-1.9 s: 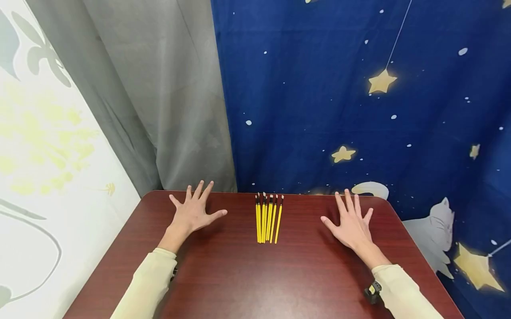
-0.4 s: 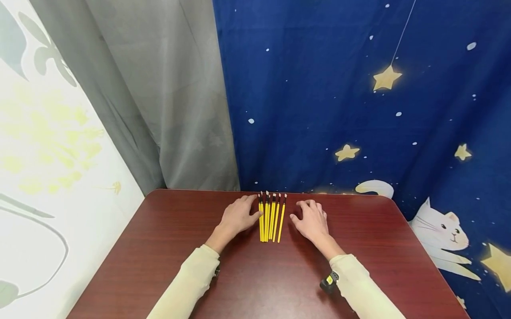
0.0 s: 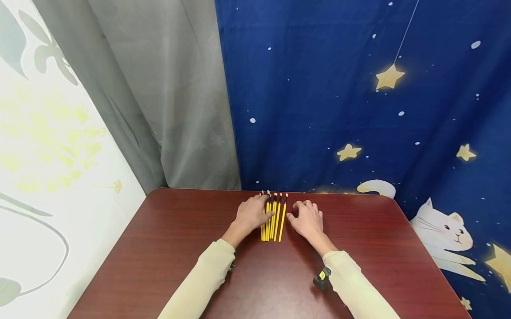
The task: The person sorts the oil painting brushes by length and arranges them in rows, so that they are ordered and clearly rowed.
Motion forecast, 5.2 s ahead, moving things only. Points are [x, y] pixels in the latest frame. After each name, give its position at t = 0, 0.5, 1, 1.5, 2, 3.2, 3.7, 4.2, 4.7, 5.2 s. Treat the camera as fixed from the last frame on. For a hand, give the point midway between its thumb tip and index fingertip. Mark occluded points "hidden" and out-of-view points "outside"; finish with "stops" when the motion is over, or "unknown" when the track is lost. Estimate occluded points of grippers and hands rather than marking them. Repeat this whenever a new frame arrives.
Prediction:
yellow paintbrush: [283, 218] [283, 218] [283, 217] [284, 216] [286, 216] [279, 209] [261, 206] [248, 212] [242, 214] [242, 213]
yellow paintbrush: [278, 218] [278, 218] [278, 217] [277, 216] [279, 216] [272, 208] [249, 204] [235, 210] stops
left hand: [266, 206] [271, 218] [273, 220] [273, 216] [275, 214] [265, 207] [243, 207] [230, 212] stops
right hand: [286, 212] [285, 214] [281, 213] [282, 214] [283, 215] [276, 207] [257, 203] [246, 210] [240, 213] [239, 212]

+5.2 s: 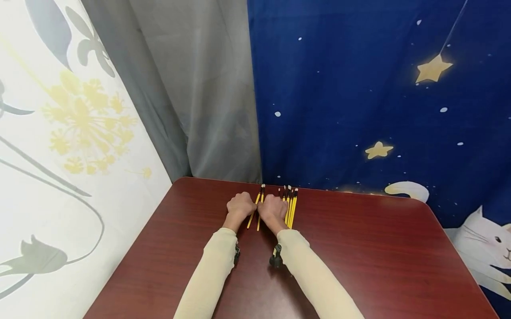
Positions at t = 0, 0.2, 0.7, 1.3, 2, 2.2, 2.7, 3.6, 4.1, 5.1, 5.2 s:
left hand: [247, 209] [247, 209] [258, 200] [274, 199] [279, 202] [278, 202] [277, 200] [277, 198] [276, 197] [281, 198] [281, 198]
right hand: [258, 208] [257, 207] [271, 197] [297, 198] [289, 208] [288, 209] [284, 209] [284, 208] [285, 208] [289, 209] [290, 210]

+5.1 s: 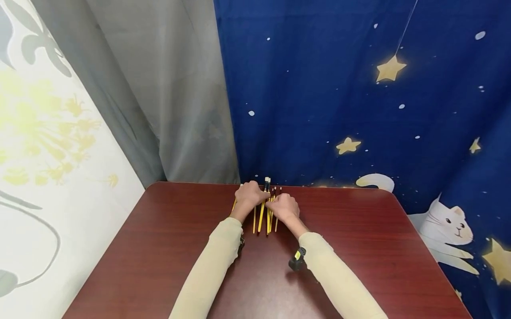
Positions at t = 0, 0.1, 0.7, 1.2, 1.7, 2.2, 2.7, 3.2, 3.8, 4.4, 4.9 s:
long thick yellow paintbrush: [263, 206] [263, 205] [270, 217] [268, 236] [266, 257] [269, 270] [270, 273] [274, 274] [279, 275] stops
long thick yellow paintbrush: [269, 210] [270, 207] [284, 219] [286, 238] [287, 261] [288, 277] stops
left hand: [259, 197] [259, 197] [264, 207] [263, 226] [260, 245] [263, 259] [266, 262] [268, 261] [270, 261] [261, 251] [251, 215]
right hand: [267, 208] [269, 208] [280, 220] [282, 238] [284, 261] [283, 278] [283, 280] [282, 277] [282, 276] [283, 264] [284, 240]

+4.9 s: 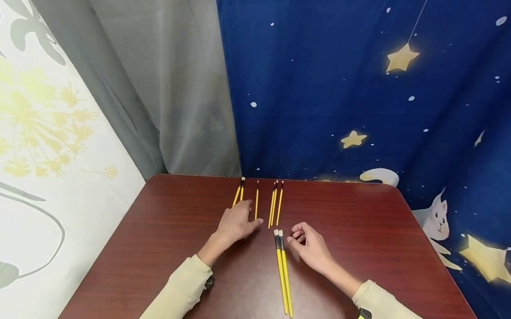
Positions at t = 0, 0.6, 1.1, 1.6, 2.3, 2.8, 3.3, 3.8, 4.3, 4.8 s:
thin yellow paintbrush: [257, 203] [257, 203] [256, 206] [256, 205] [257, 204] [265, 197] [282, 194] [293, 201] [297, 203] [298, 202]
thin yellow paintbrush: [280, 203] [280, 203] [280, 204] [280, 205] [279, 204] [286, 200] [299, 197] [305, 202] stops
left hand: [252, 211] [253, 204] [255, 202] [253, 204] [253, 201] [259, 195] [274, 194] [283, 200] [289, 202] [289, 201]
right hand: [286, 236] [280, 211] [276, 206] [276, 210] [276, 210] [281, 205] [294, 200] [298, 206] stops

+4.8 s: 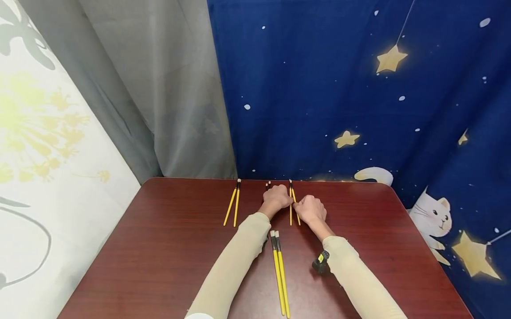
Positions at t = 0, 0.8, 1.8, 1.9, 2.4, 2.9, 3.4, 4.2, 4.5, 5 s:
thin yellow paintbrush: [295, 203] [293, 203] [289, 205] [286, 198] stops
fine-tipped yellow paintbrush: [264, 210] [264, 210] [264, 210] [264, 210] [264, 210] [262, 208] [262, 209] [270, 205] [275, 204] [282, 206]
fine-tipped yellow paintbrush: [266, 208] [266, 208] [266, 208] [266, 208] [266, 208] [264, 206] [265, 206] [277, 201] [283, 200] [286, 203]
left hand: [284, 202] [287, 202] [284, 201] [281, 198] [261, 194] [255, 200] [260, 202] [267, 196] [273, 195] [278, 198]
right hand: [294, 209] [296, 210] [292, 208] [291, 205] [271, 205] [267, 209] [268, 211] [277, 206] [282, 206] [286, 208]

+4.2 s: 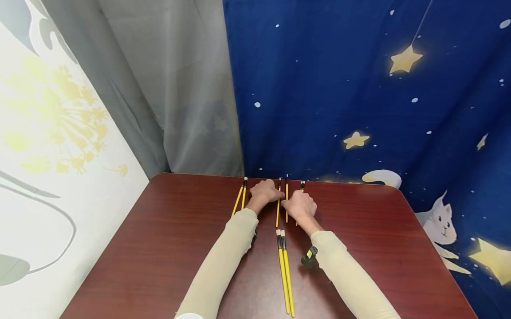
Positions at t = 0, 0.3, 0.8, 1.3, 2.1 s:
fine-tipped yellow paintbrush: [279, 203] [284, 203] [291, 204] stops
fine-tipped yellow paintbrush: [287, 199] [292, 199] [295, 202] stops
left hand: [274, 195] [279, 194] [285, 197] stops
right hand: [283, 205] [289, 205] [293, 208] stops

